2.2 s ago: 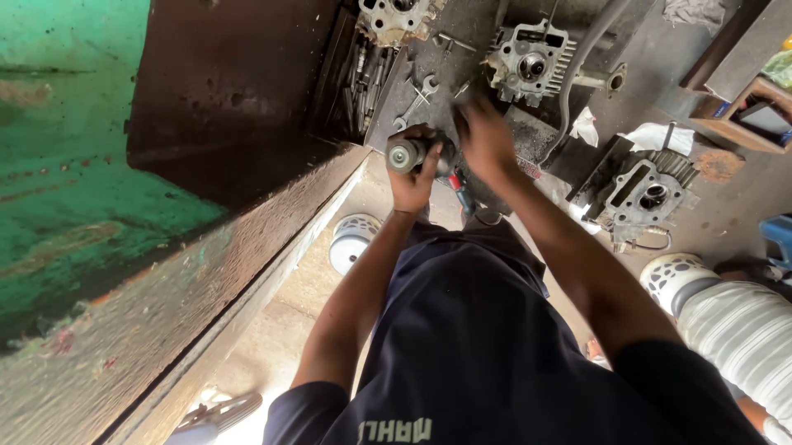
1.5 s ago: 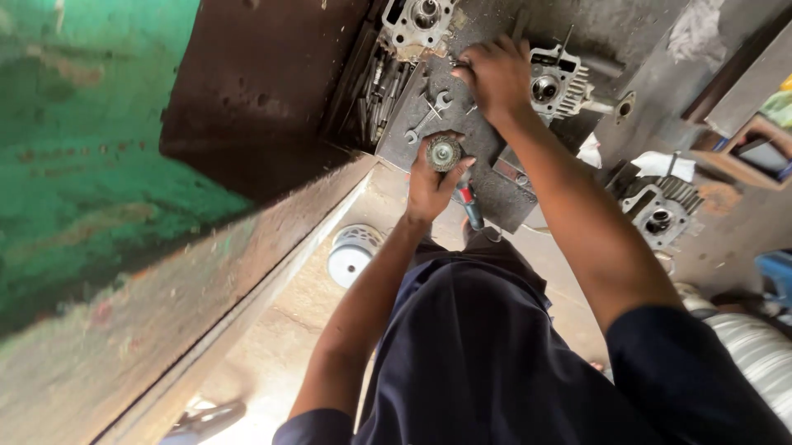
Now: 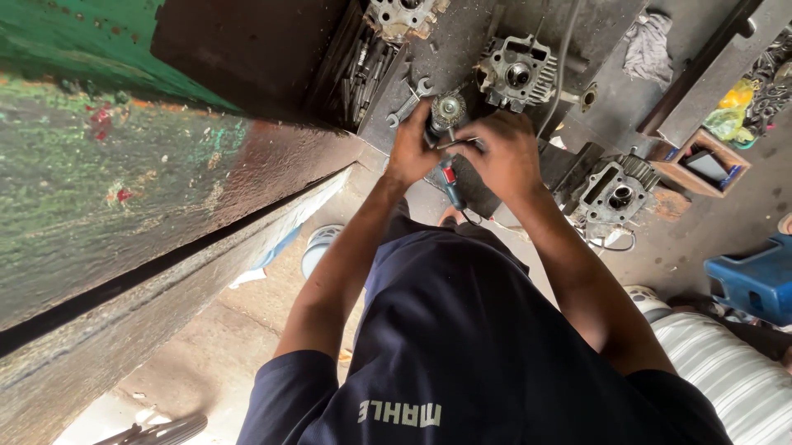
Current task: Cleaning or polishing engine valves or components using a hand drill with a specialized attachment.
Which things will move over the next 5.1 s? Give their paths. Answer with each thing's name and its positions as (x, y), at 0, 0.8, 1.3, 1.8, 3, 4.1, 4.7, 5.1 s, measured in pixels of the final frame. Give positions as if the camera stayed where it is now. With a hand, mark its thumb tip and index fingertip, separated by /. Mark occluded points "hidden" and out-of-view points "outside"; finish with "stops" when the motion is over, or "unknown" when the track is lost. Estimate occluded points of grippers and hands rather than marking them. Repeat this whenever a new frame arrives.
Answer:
teal electric drill with wire wheel: (443, 133) (445, 119) (450, 123) (449, 115) (450, 136) (352, 112) (359, 113) (400, 147)
small engine valve: hidden hidden hidden hidden hidden (413, 79) (439, 73) (602, 187)
metal chuck key: (453, 143) hidden hidden (462, 141) (452, 36) stops
left hand: (456, 144)/(441, 102) (460, 129)/(440, 93) (463, 138)/(447, 97) (476, 132)/(446, 88) (463, 106)/(432, 108) (349, 170)/(353, 153) (350, 165)/(354, 150) (363, 202)/(378, 174)
right hand: (454, 148)/(453, 137) (498, 82)/(489, 102) (525, 107)/(520, 97) (485, 117)/(472, 129) (429, 168)/(469, 131) (408, 70)/(406, 85) (437, 79)/(442, 77) (601, 183)/(604, 181)

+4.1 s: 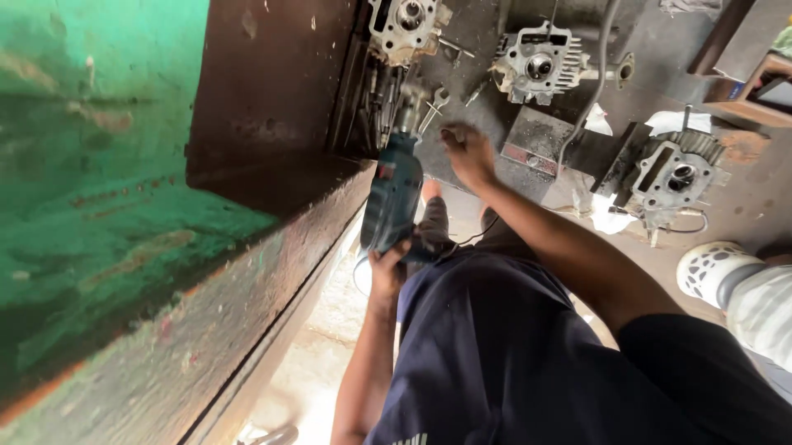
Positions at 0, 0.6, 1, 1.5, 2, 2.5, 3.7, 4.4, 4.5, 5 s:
teal electric drill with wire wheel: (396, 188) (405, 192) (452, 216) (679, 253) (699, 266) (698, 272) (686, 268) (694, 275) (700, 276) (701, 275)
small engine valve: (448, 133) (476, 125) (683, 233) outside (788, 258) (776, 255) (771, 255) (779, 260) stops
left hand: (406, 247)/(405, 227) (408, 248)/(408, 229) (428, 282)/(436, 249) (636, 301)/(651, 231) (644, 308)/(683, 247) (640, 313)/(683, 259) (632, 310)/(669, 252) (641, 317)/(678, 259) (645, 316)/(685, 261) (650, 319)/(682, 260)
right hand: (443, 128)/(441, 137) (475, 132)/(480, 127) (681, 229)/(684, 225) (785, 292)/(776, 285) (782, 273)/(774, 265) (775, 262)/(765, 256) (777, 264)/(768, 263) (785, 268)/(764, 258) (776, 266)/(754, 260) (784, 268)/(760, 260)

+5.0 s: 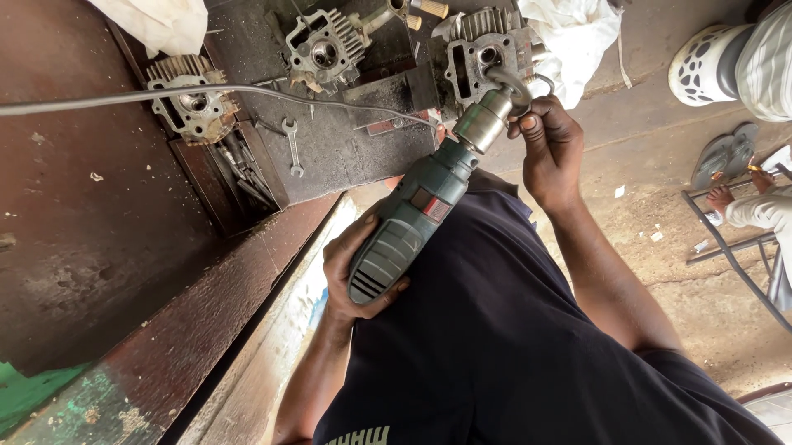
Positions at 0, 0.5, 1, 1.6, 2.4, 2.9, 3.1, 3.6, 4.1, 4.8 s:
teal electric drill with wire wheel: (421, 208) (420, 198) (451, 98) (497, 67) (494, 56) (472, 70) (468, 72) (495, 77) (508, 87) (506, 81)
small engine valve: (519, 109) (522, 109) (586, 113) (618, 88) (627, 108) (538, 209) (527, 211) (600, 103) (636, 42) (632, 39)
left hand: (405, 281)/(376, 220) (405, 273)/(377, 211) (422, 142)/(431, 116) (454, 86)/(465, 91) (473, 81)/(459, 75) (454, 91)/(436, 75) (452, 92)/(434, 78) (476, 102)/(458, 87) (493, 118)/(472, 99) (494, 116)/(476, 100)
right hand: (525, 117)/(512, 120) (530, 118)/(517, 120) (585, 127)/(569, 131) (614, 104)/(598, 110) (624, 123)/(608, 129) (535, 219)/(521, 217) (523, 221)/(510, 220) (601, 115)/(592, 117) (642, 49)/(645, 49) (636, 50)/(638, 50)

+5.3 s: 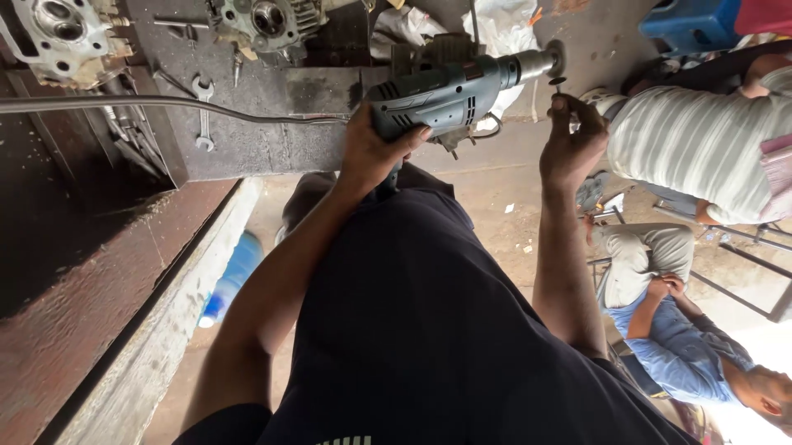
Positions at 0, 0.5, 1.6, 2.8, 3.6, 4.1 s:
small engine valve: (558, 85) (547, 89) (562, 125) (549, 82) (565, 80) (595, 137)
right hand: (561, 95)/(560, 95) (551, 103)/(550, 101) (548, 130)/(548, 119) (541, 94)/(537, 90) (551, 92)/(554, 90) (581, 124)/(593, 131)

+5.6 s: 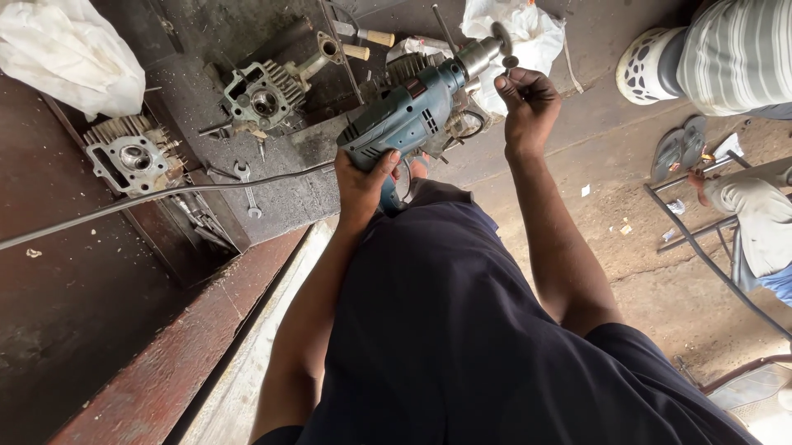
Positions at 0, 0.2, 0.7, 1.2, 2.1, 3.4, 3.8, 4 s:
small engine valve: (509, 66) (505, 66) (503, 65) (523, 54) (507, 62) stops
right hand: (499, 78)/(509, 74) (496, 79)/(506, 75) (500, 78)/(509, 74) (512, 71)/(524, 67) (502, 77)/(513, 69) (502, 76)/(503, 69) (502, 73)/(497, 70) (504, 71)/(496, 71)

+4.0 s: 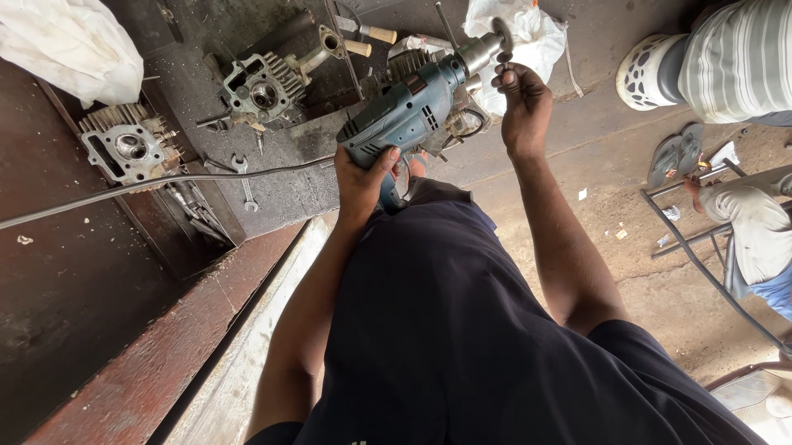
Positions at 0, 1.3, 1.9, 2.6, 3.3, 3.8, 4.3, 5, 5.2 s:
right hand: (507, 71)/(500, 71) (503, 75)/(495, 75) (499, 75)/(494, 77) (490, 70)/(484, 74) (491, 72)/(483, 71) (502, 76)/(498, 77) (493, 70)/(487, 66) (489, 71)/(481, 67) (490, 69)/(481, 70)

